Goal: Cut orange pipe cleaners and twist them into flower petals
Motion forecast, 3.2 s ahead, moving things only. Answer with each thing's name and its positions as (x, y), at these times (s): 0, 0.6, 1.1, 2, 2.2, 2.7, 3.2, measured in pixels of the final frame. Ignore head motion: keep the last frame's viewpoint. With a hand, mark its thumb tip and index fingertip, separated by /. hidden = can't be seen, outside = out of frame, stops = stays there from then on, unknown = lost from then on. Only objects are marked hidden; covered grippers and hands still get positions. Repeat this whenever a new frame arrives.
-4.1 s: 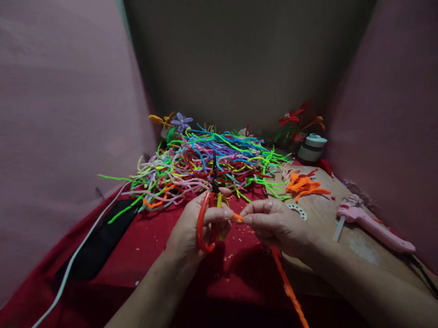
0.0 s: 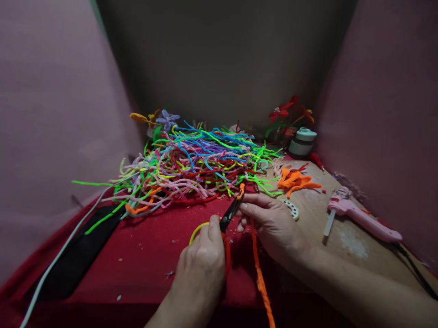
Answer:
scissors with red and yellow handles: (222, 229) (222, 234) (210, 220) (212, 191) (207, 190) (208, 195) (211, 203)
long twisted orange pipe cleaner: (257, 261) (262, 260) (262, 264) (259, 275) (262, 274) (261, 274) (255, 264)
left hand: (208, 240)/(217, 219) (210, 245)/(224, 231) (209, 231)/(215, 213) (230, 202)/(218, 180) (230, 201)/(219, 184) (231, 204)/(220, 187) (228, 211)/(224, 200)
right hand: (239, 207)/(237, 201) (242, 206)/(239, 199) (239, 203)/(239, 201) (229, 213)/(230, 220) (231, 213)/(231, 219) (231, 213)/(232, 215) (239, 207)/(240, 205)

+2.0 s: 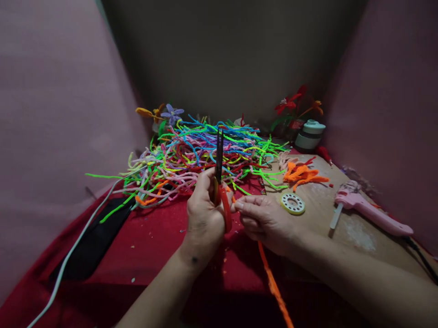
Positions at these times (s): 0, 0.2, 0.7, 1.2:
scissors with red and yellow handles: (218, 182) (213, 182) (214, 186) (217, 194)
long twisted orange pipe cleaner: (265, 261) (268, 261) (267, 261) (261, 252)
left hand: (236, 193)/(224, 172) (236, 192)/(225, 176) (237, 194)/(226, 179) (234, 202)/(229, 191)
right hand: (235, 203)/(236, 211) (237, 204)/(237, 209) (237, 204)/(238, 206) (245, 198)/(246, 196)

